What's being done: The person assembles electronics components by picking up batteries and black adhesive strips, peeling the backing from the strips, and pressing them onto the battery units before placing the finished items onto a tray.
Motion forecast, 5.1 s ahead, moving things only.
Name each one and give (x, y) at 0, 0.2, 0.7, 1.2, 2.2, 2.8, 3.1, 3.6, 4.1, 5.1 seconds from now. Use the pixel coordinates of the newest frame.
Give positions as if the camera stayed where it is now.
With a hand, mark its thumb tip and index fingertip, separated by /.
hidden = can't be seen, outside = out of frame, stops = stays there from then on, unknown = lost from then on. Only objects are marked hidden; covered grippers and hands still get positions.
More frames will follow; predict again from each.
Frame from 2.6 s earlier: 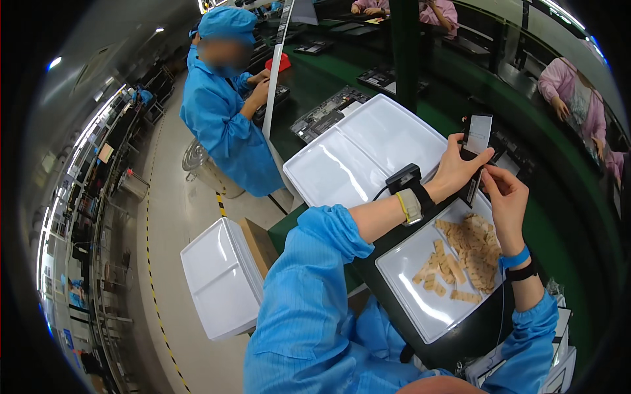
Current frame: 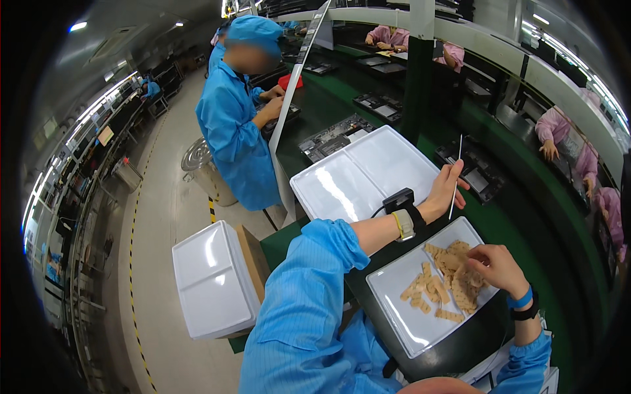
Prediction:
silver battery with black edging: (456, 177) (457, 178) (457, 178) (453, 180) (443, 173) (454, 181) (423, 149) (412, 154) (401, 156) (409, 159)
silver battery with black edging: hidden hidden hidden hidden (538, 354) (531, 355) (548, 351) (545, 353) (545, 343) (475, 276)
left hand: (456, 158)/(459, 169) (456, 160)/(459, 170) (458, 159)/(459, 169) (455, 160)/(456, 170) (441, 144)/(458, 167) (451, 141)/(475, 180) (422, 112)/(442, 142) (418, 157)/(409, 138) (406, 127)/(396, 124) (477, 304)/(492, 251)
right hand: (472, 260)/(472, 255) (467, 266)/(467, 260) (465, 279)/(465, 272) (458, 290)/(458, 279) (563, 341)/(561, 344) (524, 360)/(550, 344) (539, 358)/(563, 342) (558, 361)/(550, 337) (560, 352)/(548, 324) (483, 270)/(488, 248)

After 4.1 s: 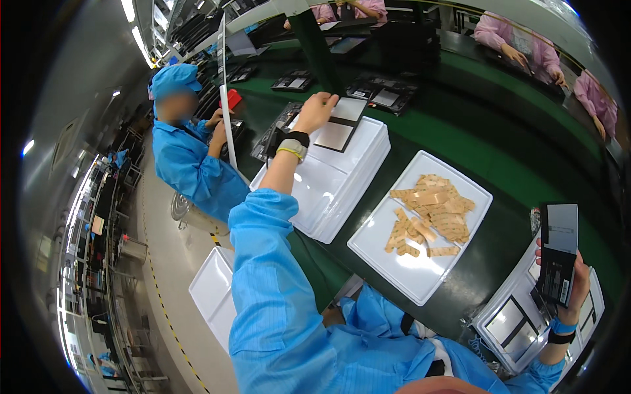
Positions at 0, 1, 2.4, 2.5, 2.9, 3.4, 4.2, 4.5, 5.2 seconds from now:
silver battery with black edging: (559, 253) (450, 206) (322, 172) (314, 170) stops
clear sheet of black adhesive strips: (541, 304) (541, 304) (541, 304) (541, 304) (540, 299) (536, 317) (535, 316) (534, 314) (565, 268)
left hand: (337, 94)/(329, 95) (456, 234)/(455, 175) (388, 182)/(397, 163) (468, 226)/(481, 211) (552, 291)/(566, 272) (551, 309)/(561, 300) (536, 305)/(525, 293) (545, 302)/(545, 295) (566, 256)/(570, 238)
right hand: (580, 259)/(556, 230) (444, 198)/(450, 173) (579, 307)/(585, 294) (576, 317)/(585, 304) (545, 317)/(566, 304) (562, 327)/(572, 316) unknown

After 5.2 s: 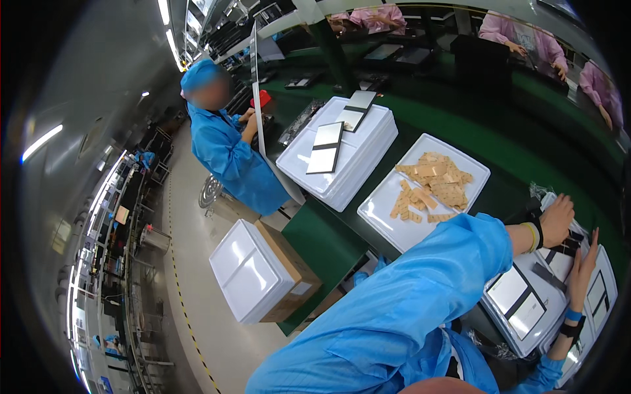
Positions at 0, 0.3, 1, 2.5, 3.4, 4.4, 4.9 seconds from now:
clear sheet of black adhesive strips: (569, 241) (563, 237) (583, 264) (566, 295) (536, 260) (522, 299) (495, 281)
left hand: (567, 228)/(570, 209) (562, 223)/(561, 206) (581, 234)/(575, 232) (570, 272)/(562, 264) (548, 236)/(553, 216) (563, 270)/(553, 268) (524, 255)/(534, 255)
right hand: (583, 246)/(596, 227) (581, 242)/(594, 222) (588, 251)/(597, 233) (577, 246)/(582, 228) (587, 247)/(592, 237) (583, 255)/(588, 245) (554, 259)/(559, 248)

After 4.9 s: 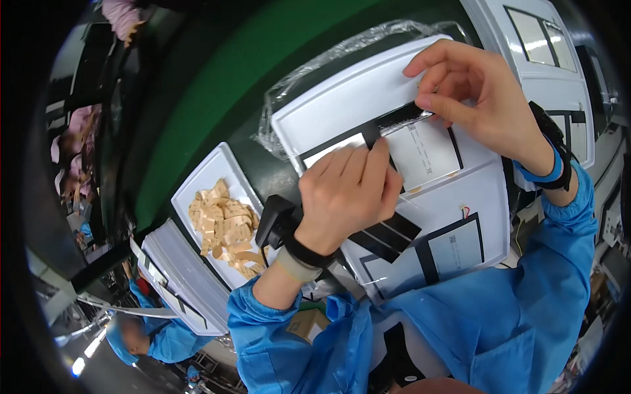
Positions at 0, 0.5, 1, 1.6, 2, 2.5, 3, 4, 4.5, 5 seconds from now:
clear sheet of black adhesive strips: (380, 231) (382, 228) (381, 231) (380, 230) (380, 215) (376, 195) (400, 302) (416, 315) stops
left hand: (374, 157)/(388, 141) (368, 155)/(383, 137) (369, 164)/(389, 123) (371, 159)/(382, 119) (368, 137)/(374, 122) (352, 109)/(331, 103) (368, 282)/(342, 274) (419, 261)/(424, 258) (427, 262)/(436, 227) (430, 261)/(428, 234)
right hand: (426, 99)/(413, 77) (429, 102)/(412, 77) (427, 103)/(412, 77) (426, 119)/(412, 112) (416, 118)/(402, 96) (398, 192)/(371, 149) (436, 288)/(450, 266) (467, 205)/(464, 174) (465, 208)/(464, 176) (468, 216)/(463, 184)

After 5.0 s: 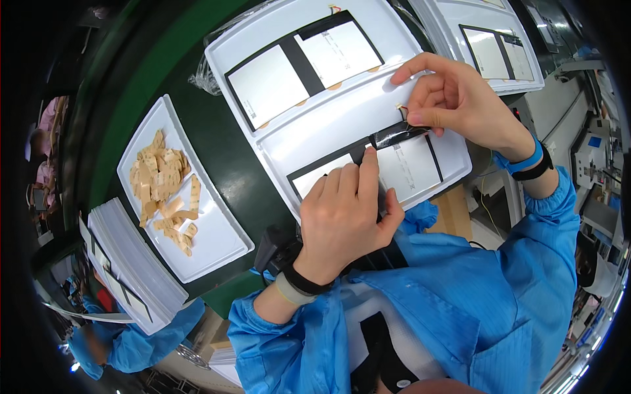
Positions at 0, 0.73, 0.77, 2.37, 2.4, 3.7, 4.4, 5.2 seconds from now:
clear sheet of black adhesive strips: (378, 258) (376, 256) (376, 257) (313, 249) (316, 247) (288, 125) (228, 163) (297, 192)
white two-compartment plastic tray: (330, 101) (330, 101) (330, 101) (350, 92) (353, 94) (469, 13) stops
silver battery with wire connector: (303, 68) (303, 68) (303, 68) (302, 58) (306, 60) outside stops
silver battery with wire connector: (367, 174) (367, 174) (367, 174) (368, 184) (369, 181) (502, 50) stops
black adhesive strip: (323, 25) (323, 25) (323, 25) (321, 14) (326, 18) outside stops
black adhesive strip: (396, 134) (391, 136) (391, 136) (394, 134) (395, 132) hidden (511, 37) (511, 37)
left hand: (381, 187)/(370, 147) (384, 189)/(369, 142) (384, 189)/(370, 141) (274, 162)/(262, 188) (275, 160)/(265, 186) (214, 141)/(212, 138) (180, 166)/(177, 166) (251, 175)/(243, 140)
right hand: (411, 117)/(397, 87) (408, 120)/(399, 84) (409, 120)/(400, 83) (457, 83)/(450, 36) (449, 84)/(436, 41) outside (278, 91)/(236, 41) outside

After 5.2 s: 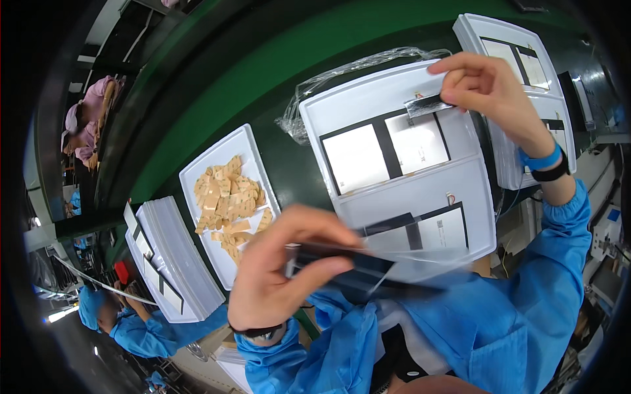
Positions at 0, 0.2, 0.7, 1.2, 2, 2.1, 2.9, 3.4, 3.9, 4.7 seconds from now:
clear sheet of black adhesive strips: (380, 271) (404, 215) (408, 208) (409, 208) (395, 195) (400, 179) (302, 386) (383, 306) (385, 309) (373, 318)
black adhesive strip: (427, 105) (406, 116) stops
left hand: (346, 250)/(347, 227) (373, 185)/(383, 157) (375, 193)/(389, 128) (377, 195)/(392, 126) (365, 167)/(372, 132) (359, 166)/(359, 145) (269, 353)/(277, 338) (411, 243)/(420, 230) (407, 243)/(426, 216) (388, 247)/(379, 242)
right hand: (446, 91)/(431, 70) (423, 105)/(413, 89) (426, 113)/(418, 95) (424, 114)/(417, 94) (435, 98)/(439, 96) (426, 126)/(427, 116) (464, 209)/(463, 194) (458, 197)/(451, 175) (455, 198)/(450, 175) (484, 208)/(481, 188)

